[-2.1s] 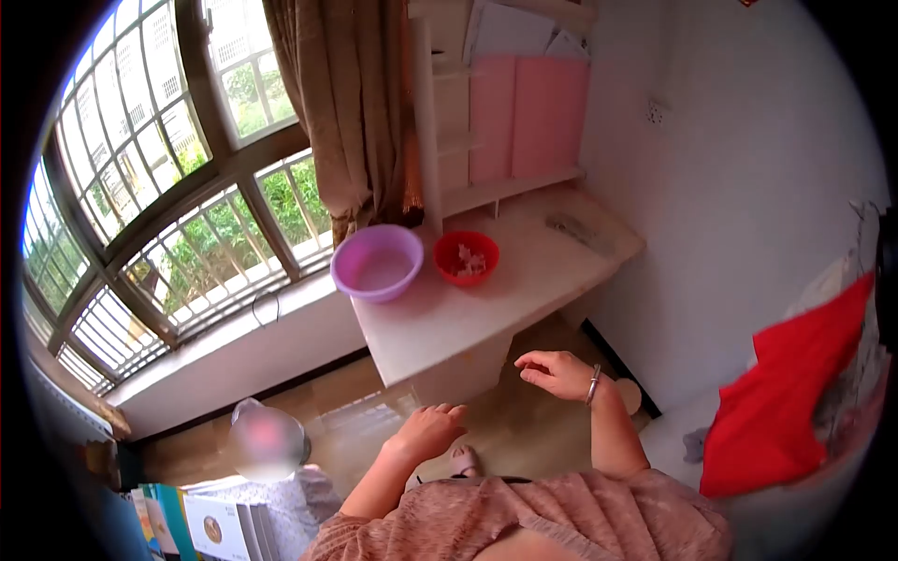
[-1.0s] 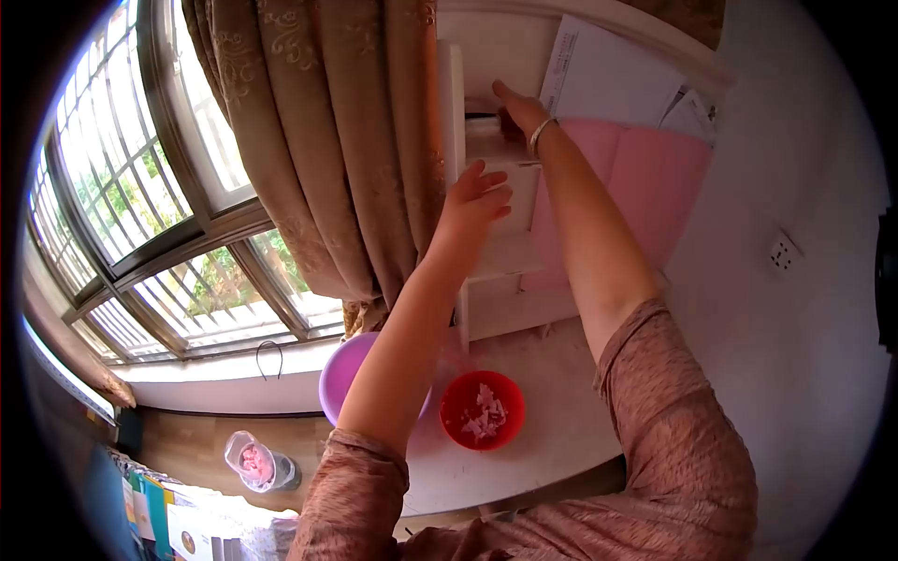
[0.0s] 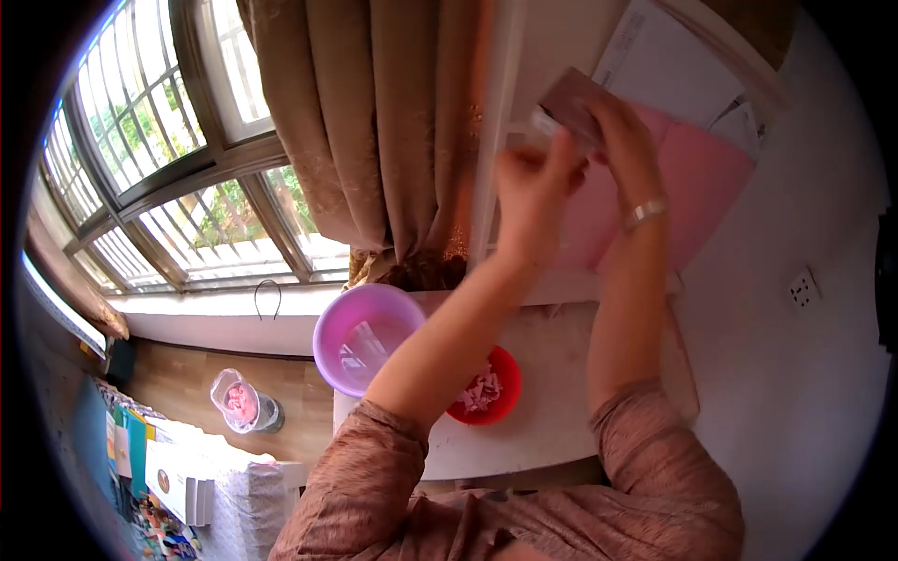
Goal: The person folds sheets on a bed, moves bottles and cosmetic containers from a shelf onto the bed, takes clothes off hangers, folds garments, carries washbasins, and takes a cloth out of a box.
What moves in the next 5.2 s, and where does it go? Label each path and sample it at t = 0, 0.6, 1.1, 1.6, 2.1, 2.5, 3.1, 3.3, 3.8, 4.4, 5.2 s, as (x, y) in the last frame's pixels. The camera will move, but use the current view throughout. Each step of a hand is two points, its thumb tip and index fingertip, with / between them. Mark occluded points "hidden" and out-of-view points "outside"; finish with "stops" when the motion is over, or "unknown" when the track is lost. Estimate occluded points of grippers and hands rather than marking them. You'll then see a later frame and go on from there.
stack of small cosmetic cases: (570, 107) (277, 492) outside (165, 554) (143, 537) (140, 527) (143, 522) (141, 543) hidden hidden hidden
left hand: (568, 133)/(557, 150) (294, 514)/(296, 498) outside (166, 559)/(167, 559) (149, 552)/(154, 553) outside outside outside unknown
right hand: (594, 97)/(585, 105) (279, 484)/(279, 462) outside/(180, 553) (157, 554)/(160, 542) (139, 538)/(142, 533) (138, 530)/(135, 516) (141, 521)/(141, 513) (134, 532)/(138, 531) unknown

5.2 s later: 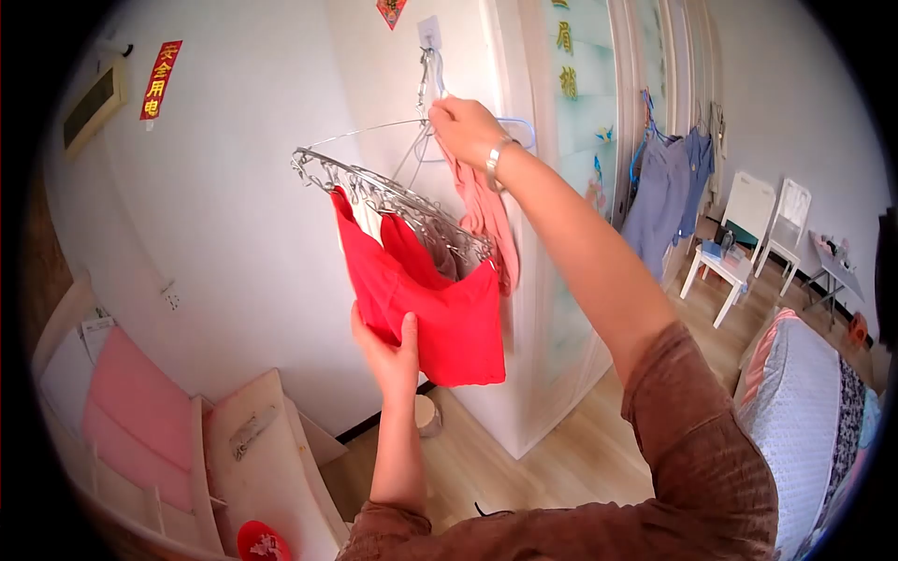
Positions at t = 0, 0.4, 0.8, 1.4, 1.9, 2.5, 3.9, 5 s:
round metal clip hanger with underwear: (410, 252) (404, 243) (393, 232) (425, 400) (535, 439) (654, 453) (795, 322) (801, 242)
light blue hanger with pink socks: (481, 203) (481, 203) (481, 203) (481, 203) (458, 175) (449, 168) (730, 255) (750, 203)
left hand: (403, 315)/(361, 300) (365, 285)/(362, 267) (347, 279)/(343, 261) (351, 446)/(363, 431) (458, 116)/(463, 118) (418, 92)/(410, 96) (761, 242)/(760, 240) (767, 193)/(766, 191)
right hand: (430, 111)/(438, 121) (414, 101)/(416, 112) (404, 79)/(412, 83) (422, 294)/(427, 294) (564, 363)/(563, 365) (716, 402)/(709, 410) (830, 296)/(826, 299) (821, 220)/(818, 222)

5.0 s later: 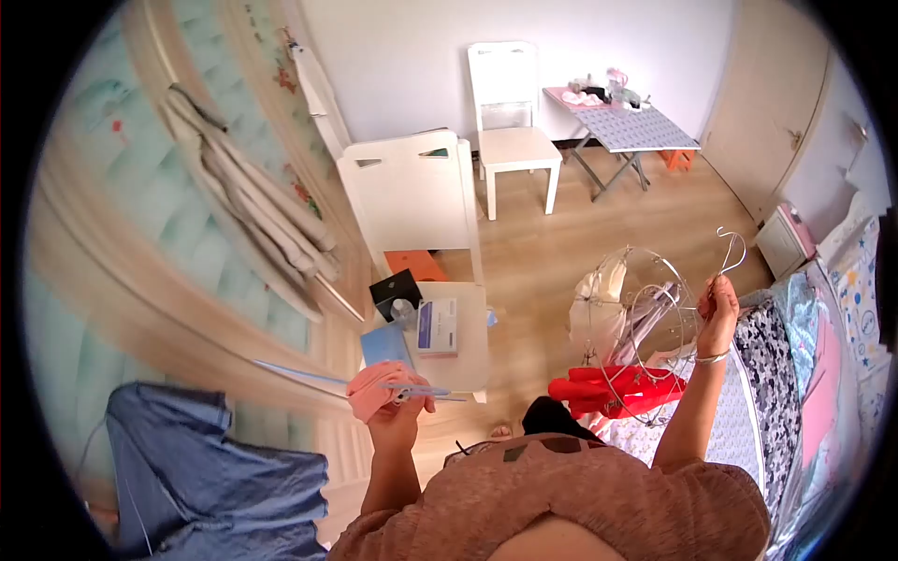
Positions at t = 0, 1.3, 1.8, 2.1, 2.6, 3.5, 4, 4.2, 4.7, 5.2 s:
round metal clip hanger with underwear: (631, 341) (505, 115) (431, 98) (387, 81) (333, 72) (322, 69) (321, 69) (325, 68) (333, 47) (333, 47)
light blue hanger with pink socks: (382, 388) (433, 113) (406, 98) (388, 83) (353, 84) (348, 101) (335, 111) (314, 115) (318, 85) (328, 64)
left hand: (423, 387)/(413, 387) (465, 61)/(466, 71) (438, 51)/(431, 61) (408, 41)/(405, 52) (367, 45)/(368, 53) (354, 59)/(356, 66) (336, 69)/(336, 70) (325, 71)/(324, 72) (317, 37)/(313, 39) (329, 20)/(330, 21)
right hand: (723, 277)/(709, 285) (506, 52)/(506, 59) (413, 40)/(417, 45) (369, 28)/(373, 33) (316, 26)/(319, 29) (296, 29)/(299, 31) (289, 32)/(292, 33) (295, 33)/(297, 35) (340, 40)/(329, 40) (355, 20)/(343, 28)

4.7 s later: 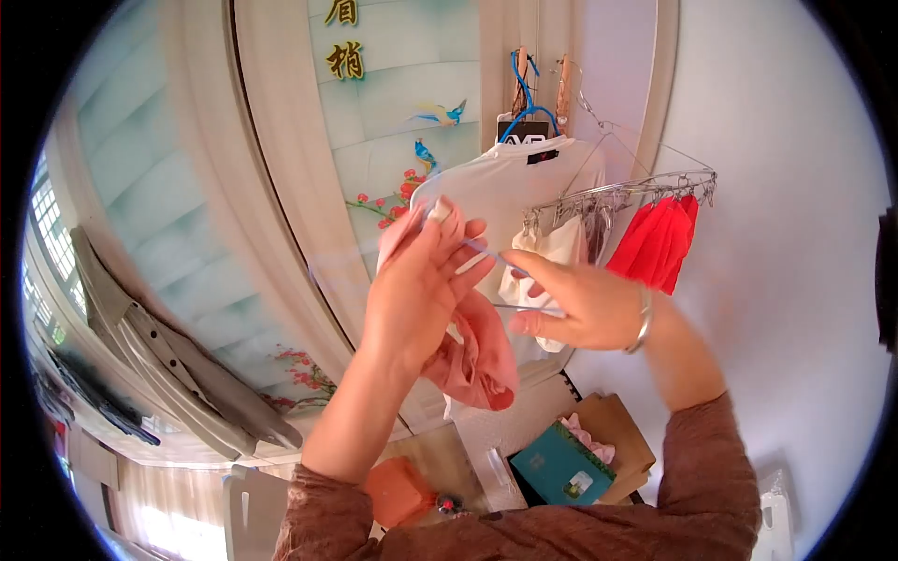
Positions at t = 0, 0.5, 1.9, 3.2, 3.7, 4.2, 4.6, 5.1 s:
light blue hanger with pink socks: (452, 309) (508, 294) (490, 188) (516, 188) (540, 188) (540, 188) hidden hidden
beige buttoned jacket: (166, 362) (166, 362) (166, 362) (166, 362) (166, 362) (166, 362) (170, 356) (102, 427)
left hand: (431, 221)/(445, 202) (497, 191)/(531, 189) (518, 127)/(510, 137) (495, 132)/(489, 132) (284, 323)/(285, 314) (196, 528)/(196, 519) outside outside
right hand: (523, 315)/(508, 260) (571, 389)/(469, 346) (593, 127)/(616, 83) (568, 118)/(549, 102) (420, 298)/(408, 267) (172, 380)/(173, 360) (163, 300)/(171, 284) unknown

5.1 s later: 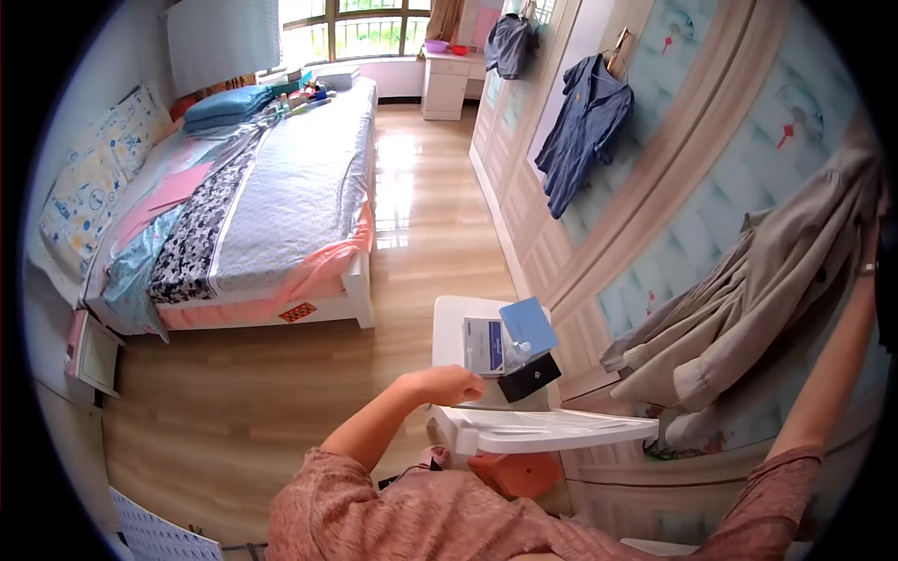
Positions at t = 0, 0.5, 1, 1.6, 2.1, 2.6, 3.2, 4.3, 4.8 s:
beige buttoned jacket: (751, 302) (672, 321) (452, 219) (362, 202) (408, 198) (421, 175) (423, 103) (372, 69) (382, 53)
left hand: (475, 394)/(470, 394) (458, 367)/(454, 319) (362, 232)/(374, 230) (266, 179)/(272, 172) (323, 157)/(335, 144) (372, 116)/(376, 110) (391, 81)/(391, 80) (349, 60)/(349, 60) (340, 60)/(339, 62)

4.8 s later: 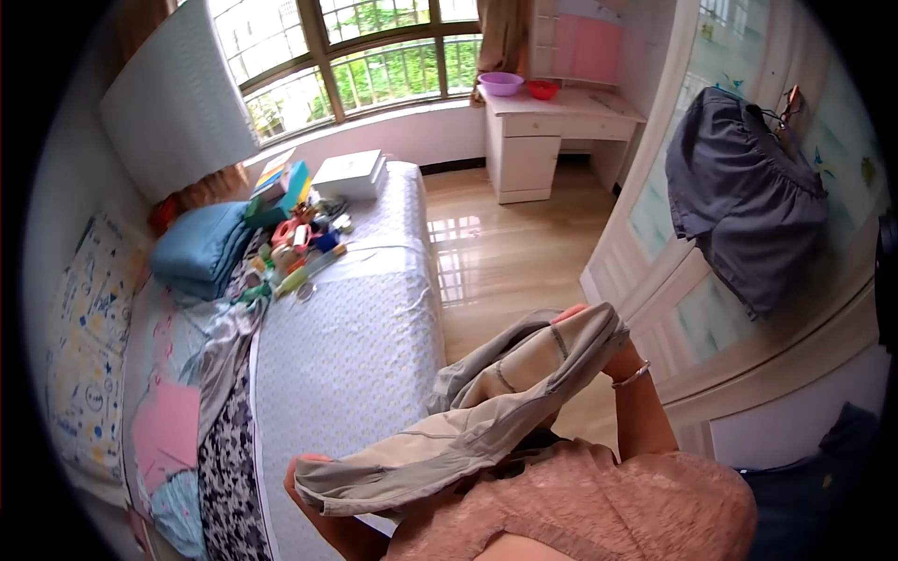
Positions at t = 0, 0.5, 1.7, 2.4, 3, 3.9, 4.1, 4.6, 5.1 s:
beige buttoned jacket: (470, 418) (507, 356) (342, 287) (321, 289) stops
purple plastic washbasin: (501, 84) (501, 84) (501, 84) (501, 84) (502, 83) (518, 95) (530, 100) (545, 125) (535, 171)
small red basin with scraps: (542, 88) (542, 88) (542, 88) (542, 88) (542, 88) (542, 88) (542, 88) (549, 89) (574, 130)
left hand: (322, 462)/(324, 466) (409, 246)/(399, 240) (335, 148)/(324, 149) (487, 77)/(480, 72) (487, 77)/(489, 81) (513, 77)/(515, 82) (532, 86)/(535, 92) (542, 93)/(546, 96) (558, 128)/(558, 136)
right hand: (572, 336)/(560, 324) (601, 223)/(600, 211) (482, 111)/(480, 116) (513, 81)/(510, 87) (506, 81)/(505, 86) (518, 94)/(517, 95) (523, 98)/(521, 99) (523, 119)/(519, 120) (502, 155)/(500, 156)

